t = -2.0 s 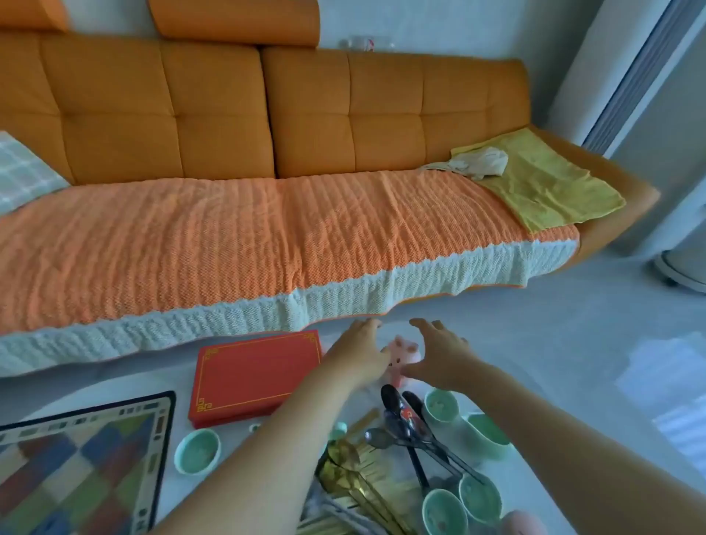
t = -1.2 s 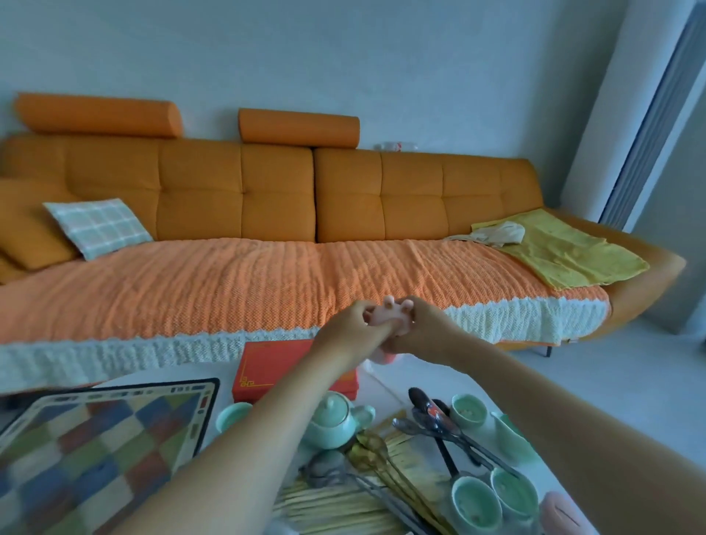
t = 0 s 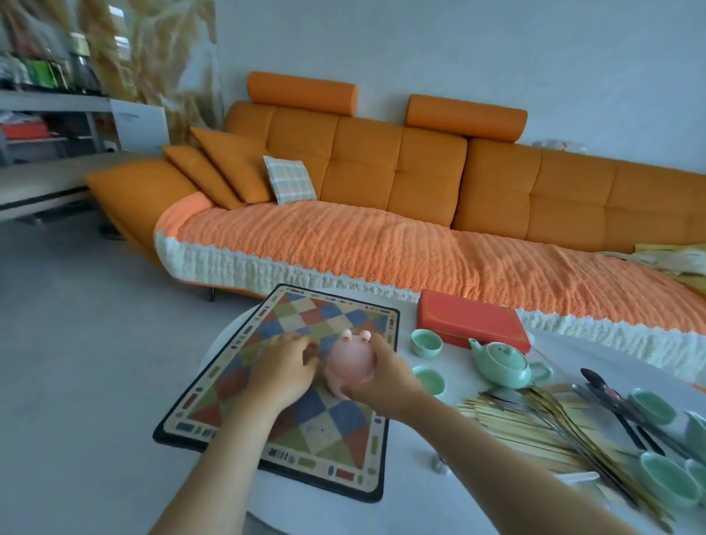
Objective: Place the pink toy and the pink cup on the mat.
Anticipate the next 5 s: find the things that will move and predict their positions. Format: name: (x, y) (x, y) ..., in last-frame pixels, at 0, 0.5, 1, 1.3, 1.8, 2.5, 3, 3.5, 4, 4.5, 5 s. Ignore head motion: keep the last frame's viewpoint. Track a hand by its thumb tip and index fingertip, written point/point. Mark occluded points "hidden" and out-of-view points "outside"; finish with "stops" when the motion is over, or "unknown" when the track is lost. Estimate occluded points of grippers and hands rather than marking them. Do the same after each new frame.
pink bunny toy: (350, 365) (313, 308) (290, 288) stops
small pink-lidded cup: outside outside outside outside outside outside (636, 420) (430, 359) (353, 340) (339, 313) (326, 293)
left hand: (317, 352)/(318, 341) (308, 366)/(294, 336) (299, 354)/(286, 325) (342, 336)/(334, 317) (599, 418)/(596, 396) outside (662, 459)/(655, 406) (395, 335)/(419, 318) (319, 328)/(323, 313) (304, 303)/(267, 274) (302, 298)/(278, 283)
right hand: (342, 383)/(353, 347) (304, 322)/(322, 297) (283, 301)/(306, 276) (341, 315)/(340, 299) (606, 406)/(588, 388) outside (646, 447)/(651, 412) (426, 364)/(436, 341) (346, 349)/(353, 323) (327, 329)/(342, 307) (311, 306)/(328, 294)

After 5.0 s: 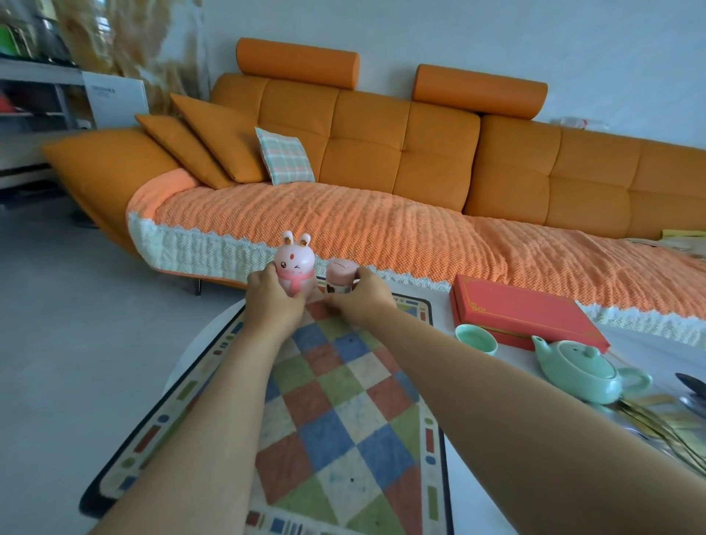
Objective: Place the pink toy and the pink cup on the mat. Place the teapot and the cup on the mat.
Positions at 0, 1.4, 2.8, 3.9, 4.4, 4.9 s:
green teapot: (581, 372) (577, 366) (369, 367) (302, 321) (295, 323) (295, 323)
left hand: (310, 284)/(278, 265) (566, 343)/(534, 321) (383, 405)/(380, 343) (291, 335)/(289, 296) (461, 316)/(462, 274) outside
right hand: (323, 294)/(343, 279) (587, 391)/(597, 349) (376, 417)/(376, 349) (291, 344)/(316, 312) (472, 341)/(464, 310) outside

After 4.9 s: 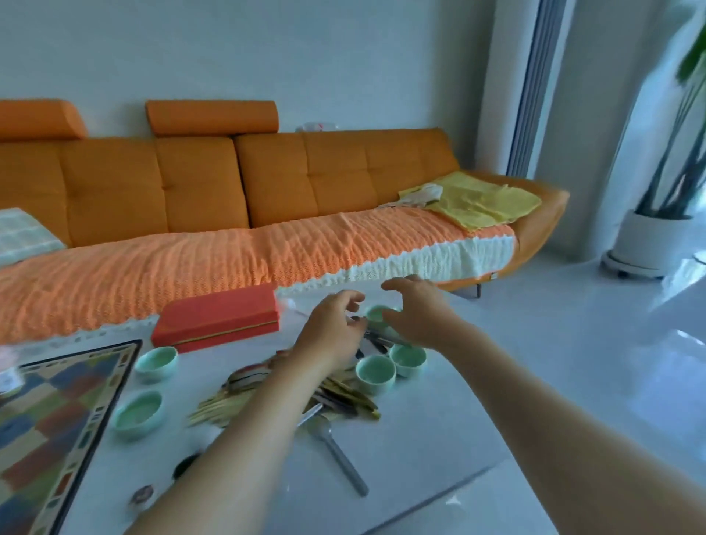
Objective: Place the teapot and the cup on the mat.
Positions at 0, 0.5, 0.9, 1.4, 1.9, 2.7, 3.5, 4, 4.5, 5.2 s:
green tea pitcher: (411, 321) (413, 318) (387, 299) (271, 313) (69, 392) (18, 439) outside stops
left hand: (364, 313)/(364, 292) (365, 318)/(369, 308) (369, 297)/(364, 277) (282, 324)/(271, 298) (69, 412)/(57, 377) outside outside (53, 360)/(56, 326) (317, 330)/(331, 303) (347, 343)/(342, 327)
right hand: (383, 310)/(383, 284) (409, 334)/(412, 306) (380, 314)/(386, 278) (263, 343)/(264, 291) (54, 430)/(69, 364) (1, 467)/outside outside (123, 369)/(116, 352) (361, 315)/(349, 300) (399, 319)/(386, 328)

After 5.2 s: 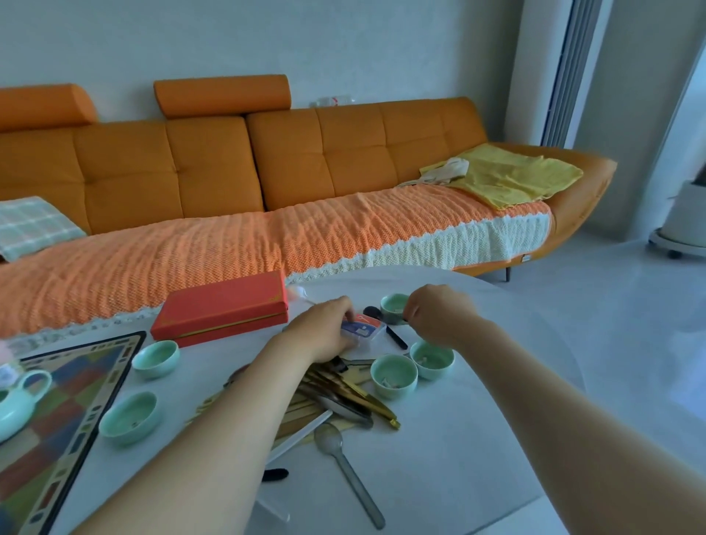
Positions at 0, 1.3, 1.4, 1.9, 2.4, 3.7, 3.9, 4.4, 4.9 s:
small plastic box with blue and red label: (363, 329) (92, 351) (64, 349) (14, 364) outside outside outside outside (46, 363)
green teacup: (129, 418) (141, 412) (136, 412) (17, 455) (11, 462) outside outside hidden hidden
green teacup: (156, 359) (156, 359) (156, 359) (156, 359) (156, 359) outside outside outside outside
left hand: (359, 339)/(353, 321) (142, 428)/(130, 378) (135, 433)/(134, 396) outside/(10, 441) outside/(12, 417) outside outside outside outside
right hand: (419, 311)/(403, 322) (126, 355)/(138, 317) (107, 349)/(118, 316) (67, 358)/(83, 337) (76, 358)/(78, 338) outside outside outside/(7, 382) (54, 381)/(66, 348)

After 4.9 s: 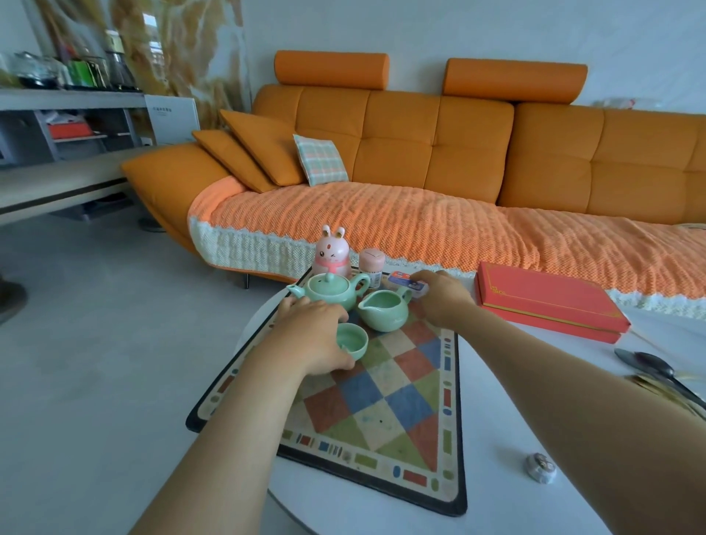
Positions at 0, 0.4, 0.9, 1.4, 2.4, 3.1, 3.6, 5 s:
green teacup: outside outside outside outside (649, 389) (326, 391) (283, 374) hidden
green teacup: outside outside outside outside outside (386, 402) (341, 389) (317, 381)
left hand: (356, 355)/(347, 323) (359, 355)/(350, 322) (496, 339)/(484, 315) outside (651, 406)/(640, 355) (342, 412)/(345, 371) (302, 389)/(298, 358) outside
right hand: (408, 300)/(412, 276) (415, 302)/(410, 274) (506, 335)/(485, 318) outside outside (372, 423)/(382, 363) (312, 416)/(343, 365) outside

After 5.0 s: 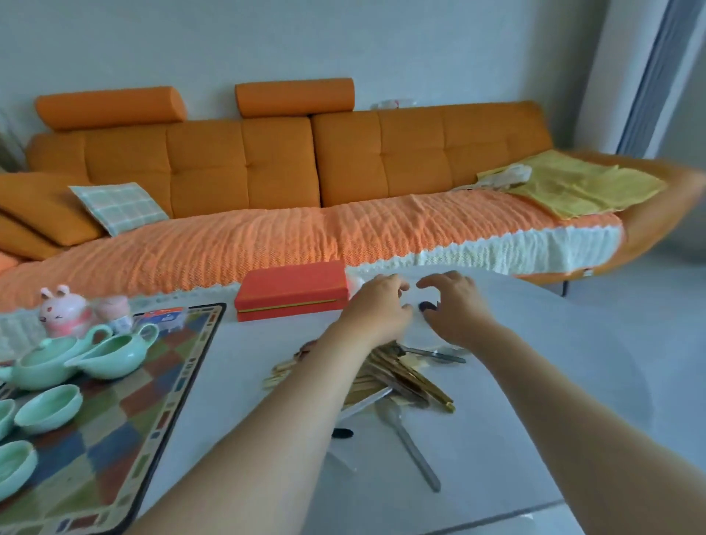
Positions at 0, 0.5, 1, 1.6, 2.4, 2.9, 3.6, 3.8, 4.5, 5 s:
green teacup: (13, 469) (13, 469) (13, 469) (13, 469) (36, 453) (6, 469) (6, 469) (6, 469) (6, 469) hidden
green teacup: hidden (452, 303) (371, 308) (188, 382) (132, 409) (107, 412) (107, 412) (107, 412) (107, 412) (147, 406)
small silver cap-like piece: (231, 444) (231, 444) (231, 444) (231, 444) (231, 444) (231, 444) (243, 403) (246, 391) (183, 385) (145, 381)
left hand: (410, 300)/(409, 281) (443, 310)/(441, 277) (385, 307)/(372, 285) (145, 386)/(152, 358) (43, 467)/(30, 444) (165, 363)/(175, 347) (246, 458)/(254, 433) (256, 408)/(257, 392) (197, 351)/(181, 337) (94, 436)/(112, 382)
right hand: (427, 305)/(419, 283) (448, 310)/(457, 279) (367, 326)/(370, 284) (149, 417)/(146, 367) (48, 451)/(88, 390) (209, 379)/(193, 361) (329, 389)/(313, 362) (303, 383)/(282, 359) (179, 384)/(172, 368) (126, 405)/(144, 376)

